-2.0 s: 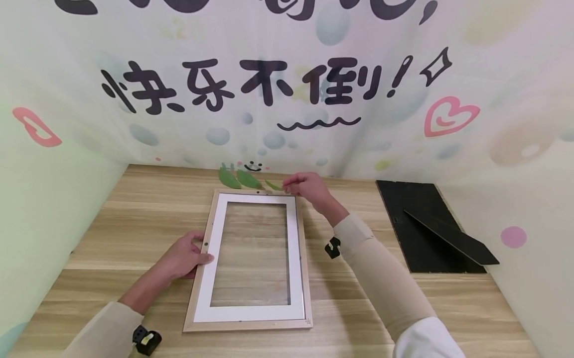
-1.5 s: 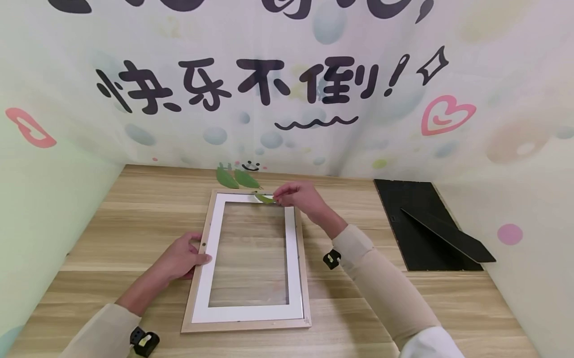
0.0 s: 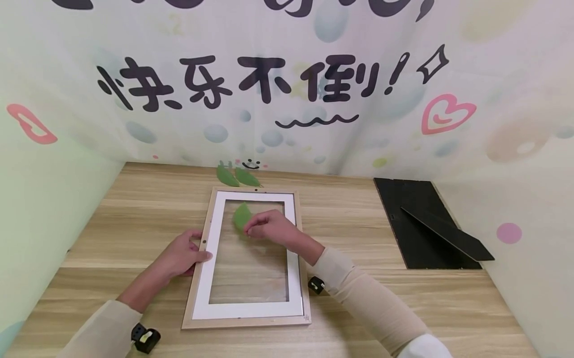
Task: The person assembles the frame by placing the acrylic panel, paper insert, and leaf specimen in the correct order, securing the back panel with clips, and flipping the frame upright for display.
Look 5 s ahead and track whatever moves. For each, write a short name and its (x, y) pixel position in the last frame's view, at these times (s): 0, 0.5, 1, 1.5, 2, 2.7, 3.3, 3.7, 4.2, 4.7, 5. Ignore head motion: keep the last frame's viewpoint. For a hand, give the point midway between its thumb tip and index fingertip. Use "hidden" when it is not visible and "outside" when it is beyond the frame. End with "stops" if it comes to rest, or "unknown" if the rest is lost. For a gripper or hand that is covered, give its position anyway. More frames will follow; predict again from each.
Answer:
right hand: (246, 232) (239, 238) (235, 239) (233, 238) (234, 238) (235, 234) (252, 189) (267, 176) (268, 172) (264, 174) (262, 177)

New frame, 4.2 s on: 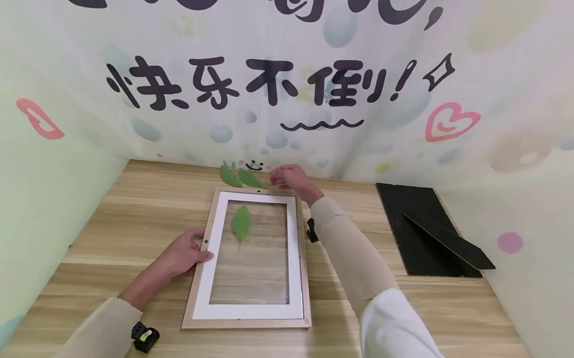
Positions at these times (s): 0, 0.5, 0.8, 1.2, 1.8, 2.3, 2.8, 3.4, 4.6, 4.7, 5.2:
green leaf: (249, 178) (249, 178) (249, 178) (250, 178) (250, 178) (251, 177) (255, 176) (258, 187) (272, 209) (272, 210) (271, 216)
right hand: (271, 174) (268, 175) (265, 178) (262, 181) (263, 186) (264, 185) (270, 183) (277, 194) (289, 214) (290, 215) (290, 224)

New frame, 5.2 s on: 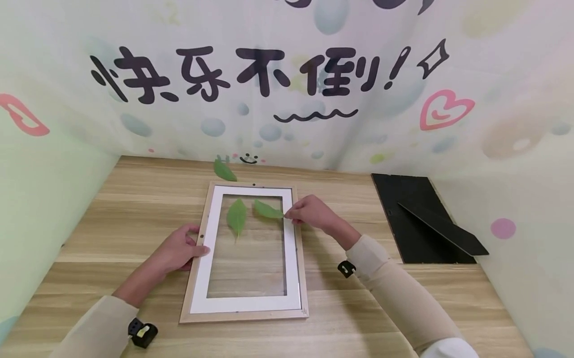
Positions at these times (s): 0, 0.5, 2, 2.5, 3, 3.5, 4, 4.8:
right hand: (286, 217) (280, 227) (261, 234) (259, 208) (255, 186) (247, 178) (244, 174) (236, 176)

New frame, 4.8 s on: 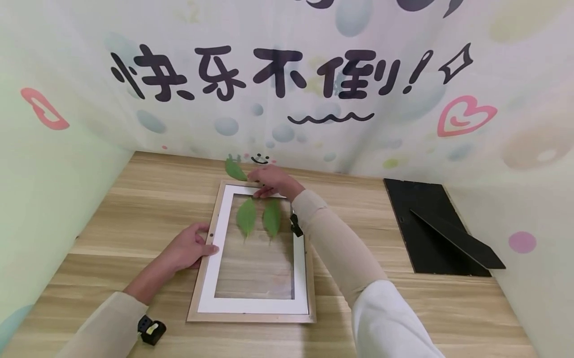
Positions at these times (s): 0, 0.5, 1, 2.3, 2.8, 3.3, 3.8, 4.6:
green leaf: (235, 170) (235, 170) (235, 170) (250, 170) (259, 176) (266, 187) (266, 207) (266, 233)
right hand: (248, 176) (246, 177) (246, 180) (266, 171) (279, 178) (288, 191) (291, 210) (296, 237)

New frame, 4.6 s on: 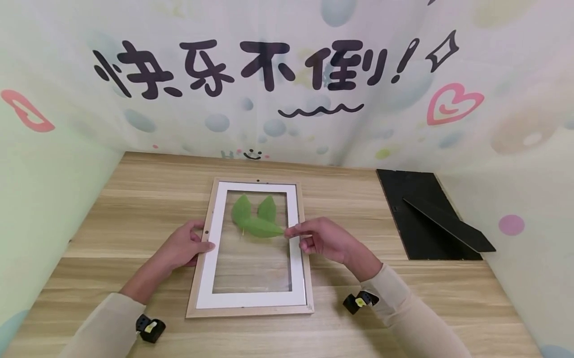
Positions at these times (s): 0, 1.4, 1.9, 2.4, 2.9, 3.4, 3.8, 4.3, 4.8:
green leaf: (260, 228) (257, 251) stops
right hand: (290, 231) (278, 264) (265, 275) (259, 275) (260, 275) (267, 266) (286, 238) (314, 213) (348, 206)

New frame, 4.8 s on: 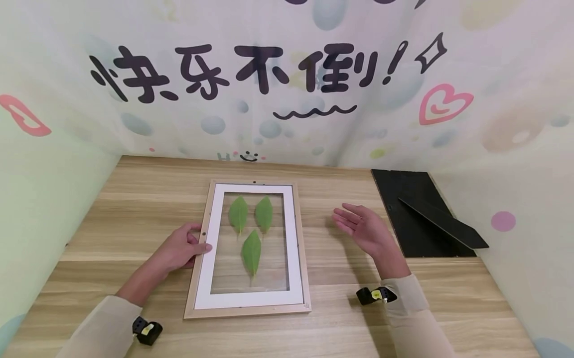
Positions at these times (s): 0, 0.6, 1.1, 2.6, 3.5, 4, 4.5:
right hand: (343, 205) (384, 211) (416, 221) (465, 254) (463, 256) (457, 254) (458, 245)

